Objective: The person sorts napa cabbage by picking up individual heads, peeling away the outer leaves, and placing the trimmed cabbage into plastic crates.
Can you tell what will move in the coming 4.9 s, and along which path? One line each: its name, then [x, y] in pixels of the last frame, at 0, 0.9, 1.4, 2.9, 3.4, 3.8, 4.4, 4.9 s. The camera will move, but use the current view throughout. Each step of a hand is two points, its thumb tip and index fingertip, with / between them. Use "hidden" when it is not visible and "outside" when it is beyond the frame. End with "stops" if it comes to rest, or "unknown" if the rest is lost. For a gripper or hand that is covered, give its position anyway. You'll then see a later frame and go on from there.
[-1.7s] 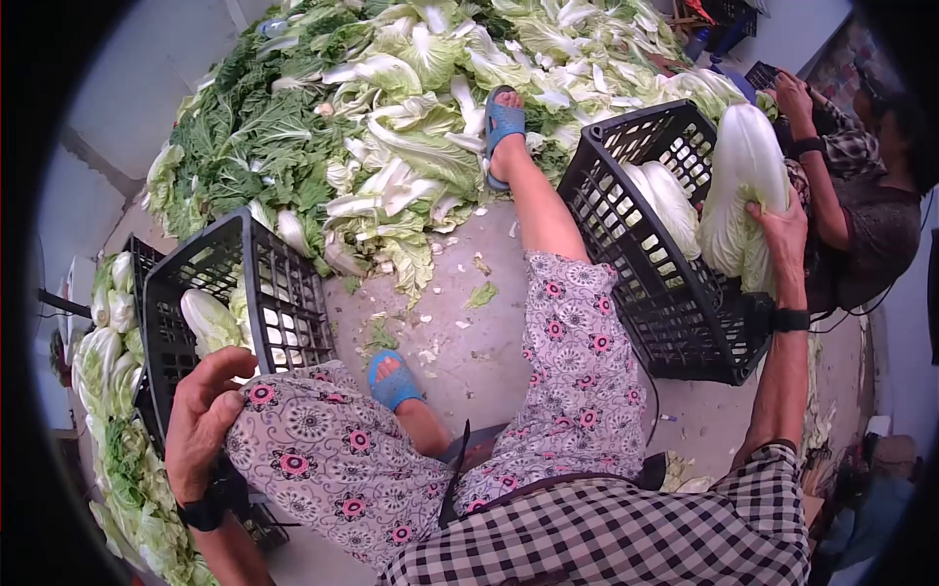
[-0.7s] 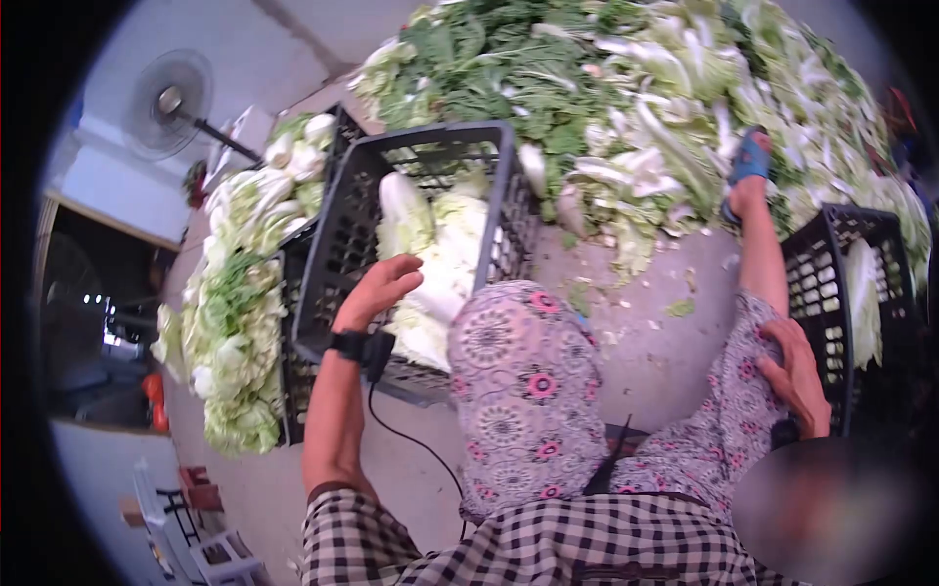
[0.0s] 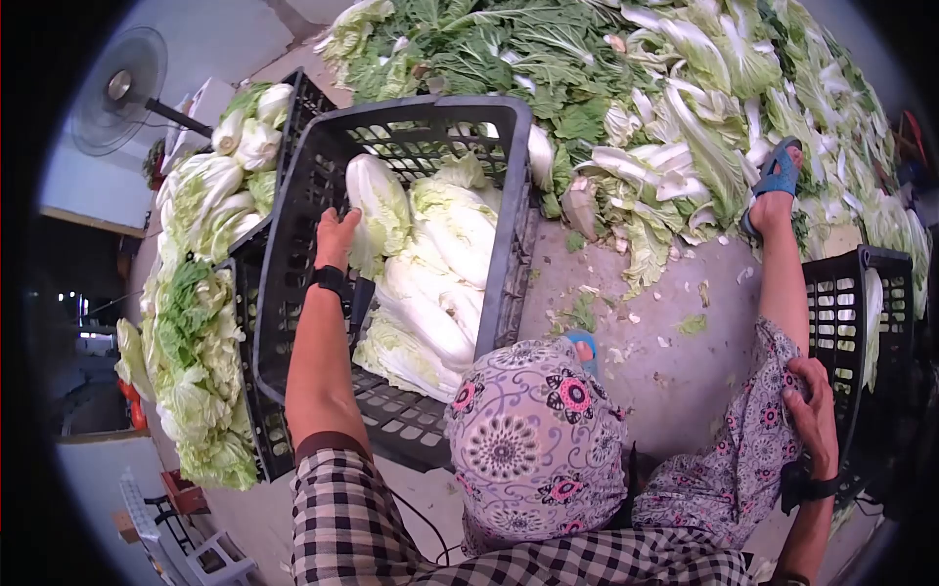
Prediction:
pale green napa cabbage: [377, 211] [370, 142] [719, 331] [855, 330] stops
left hand: [359, 212]/[340, 212] [308, 168]/[298, 123] unknown
right hand: [790, 399]/[796, 374] [788, 413]/[821, 340] [789, 574]/[880, 438] [794, 450]/[798, 398] [793, 426]/[790, 390] [795, 424]/[795, 391] [793, 417]/[792, 387] [789, 418]/[790, 388]

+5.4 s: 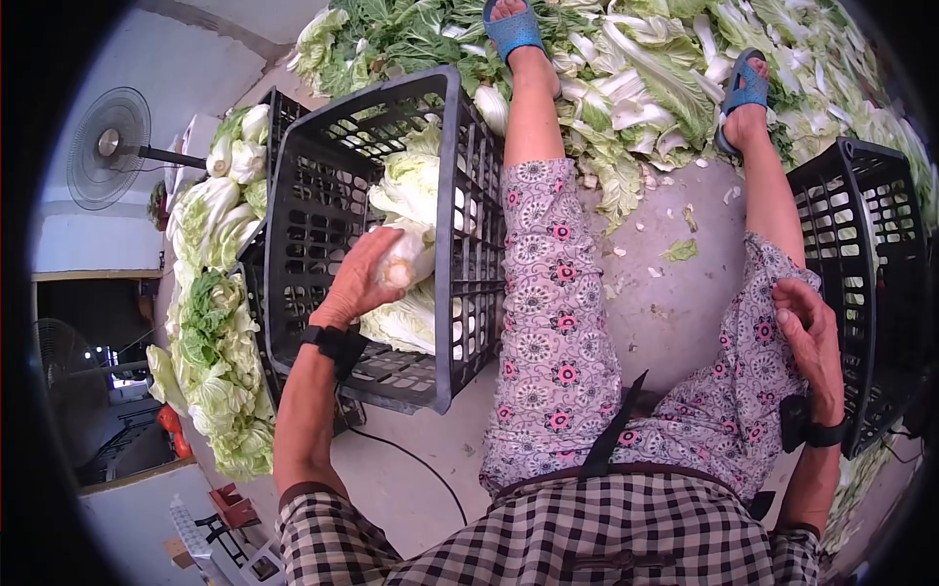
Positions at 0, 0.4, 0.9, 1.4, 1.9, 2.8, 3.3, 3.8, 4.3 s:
large plump napa cabbage: [406, 256] [410, 238] [412, 234] [364, 257] [288, 201] [741, 274] [865, 282] hidden [870, 258]
left hand: [397, 292]/[399, 233] [389, 260]/[396, 219] [418, 255]/[398, 213] [332, 262]/[301, 241] [149, 301]/[114, 212] [641, 379]/[621, 307] [827, 409]/[783, 281] [769, 392]/[759, 320] [720, 357]/[711, 302]
right hand: [783, 313]/[782, 287] [782, 306]/[782, 281] [792, 303]/[790, 280] [788, 310]/[788, 285] [761, 357]/[809, 239] [827, 501]/[871, 287] [889, 472]/[914, 316] unknown

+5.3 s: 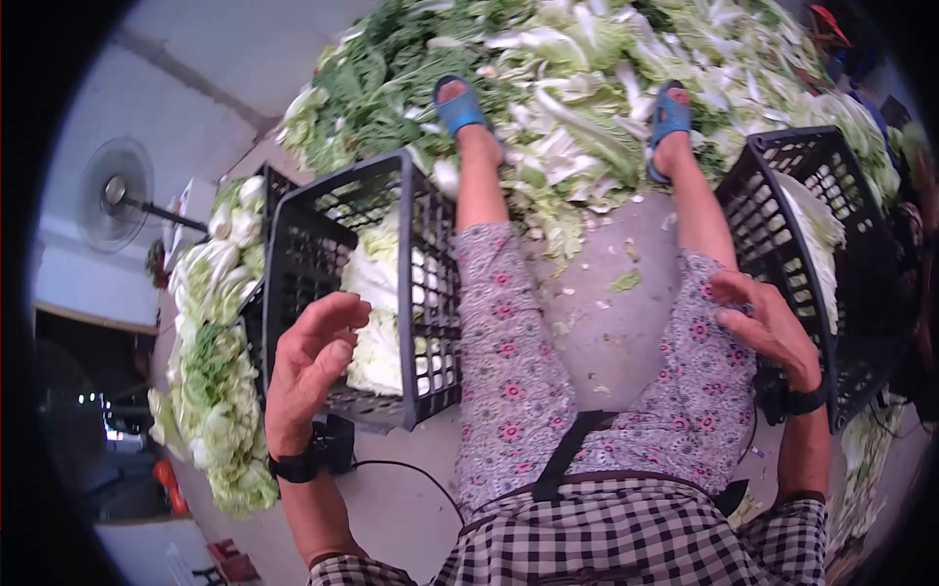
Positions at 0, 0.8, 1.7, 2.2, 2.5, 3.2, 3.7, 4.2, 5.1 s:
long leafy napa cabbage: [379, 355] [379, 355] [404, 351] [381, 334] [313, 303] [711, 328] [638, 312] [656, 357] [583, 336]
green cabbage leaf with white stalk: hidden hidden hidden hidden hidden hidden hidden [618, 333] [659, 262]
left hand: [349, 347]/[354, 299] [453, 427]/[440, 411] [453, 396]/[462, 348] [377, 334]/[356, 304] [246, 324]/[244, 294] [627, 306]/[599, 213] [599, 347]/[555, 248] [612, 414]/[600, 285] [542, 380]/[509, 256]
right hand: [726, 320]/[718, 282] [717, 311]/[713, 281] [715, 293]/[717, 270] [717, 295]/[718, 272] [715, 308]/[718, 267] [708, 360]/[689, 231] [710, 283]/[712, 213] [665, 375]/[639, 295] [677, 241]/[720, 148]

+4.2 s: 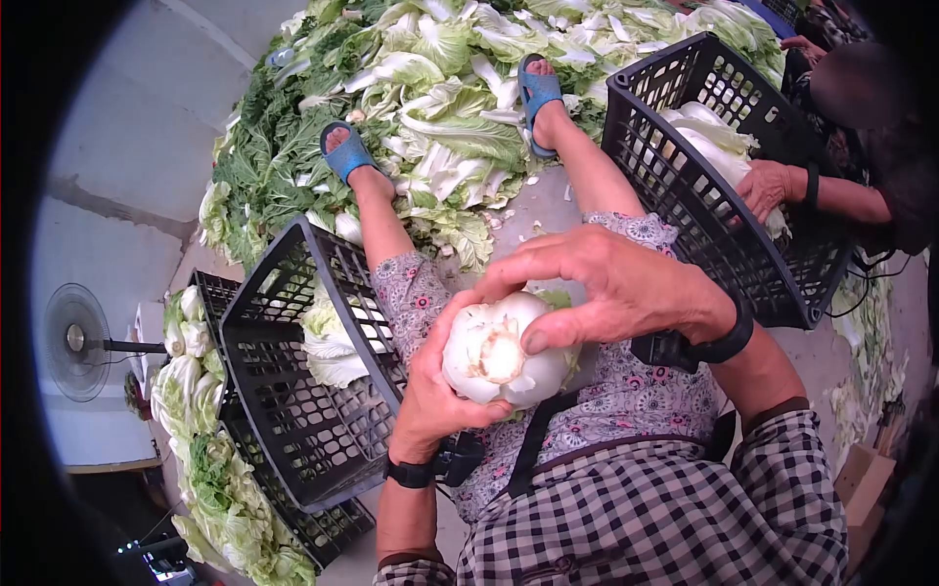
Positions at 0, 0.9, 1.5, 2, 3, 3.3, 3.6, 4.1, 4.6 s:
long leafy napa cabbage: [509, 349] [460, 347] [436, 329] [635, 150] [710, 154] stops
green cabbage leaf with white stalk: [555, 315] [571, 233] [557, 243] stops
left hand: [517, 408]/[474, 289] [415, 401]/[385, 295] [329, 397]/[354, 305] [554, 390]/[524, 315] [547, 381]/[540, 340] [445, 384]/[438, 337] [285, 396]/[275, 368] [373, 362]/[357, 317] [372, 349]/[355, 311]
right hand: [536, 360]/[484, 293] [516, 223]/[530, 112] [547, 395]/[501, 279] [722, 253]/[687, 156] [754, 181]/[749, 161] [762, 186]/[748, 152] [636, 300]/[623, 253] [626, 252]/[622, 233] [644, 231]/[638, 220]

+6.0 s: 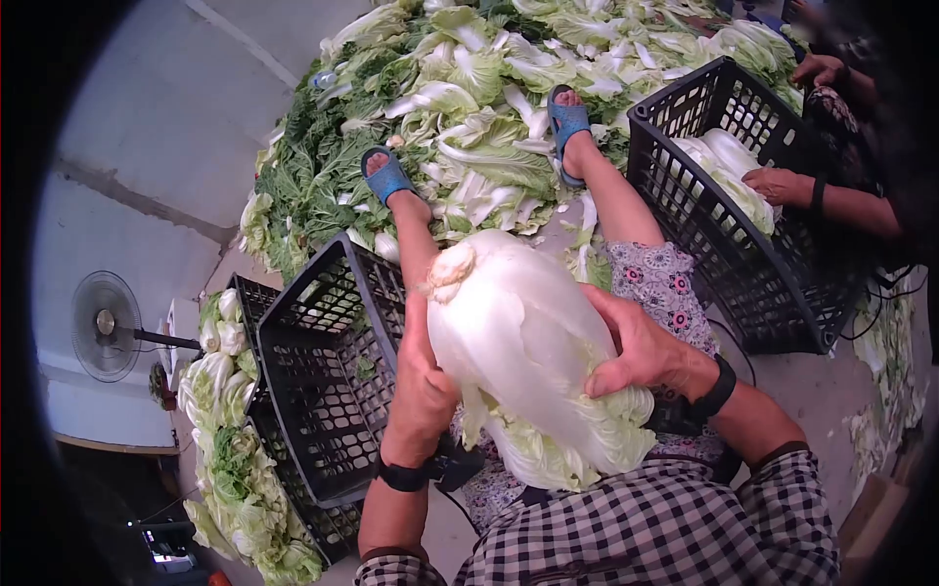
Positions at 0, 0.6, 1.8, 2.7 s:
broad ruffled napa cabbage: [531, 356] [470, 330] [784, 147] [743, 152]
left hand: [445, 357]/[446, 272] [412, 398]/[446, 364] [539, 401]/[538, 365] [559, 375]/[556, 353]
right hand: [584, 406]/[545, 293] [575, 449]/[542, 302] [817, 169]/[804, 142] [772, 156]/[789, 138]

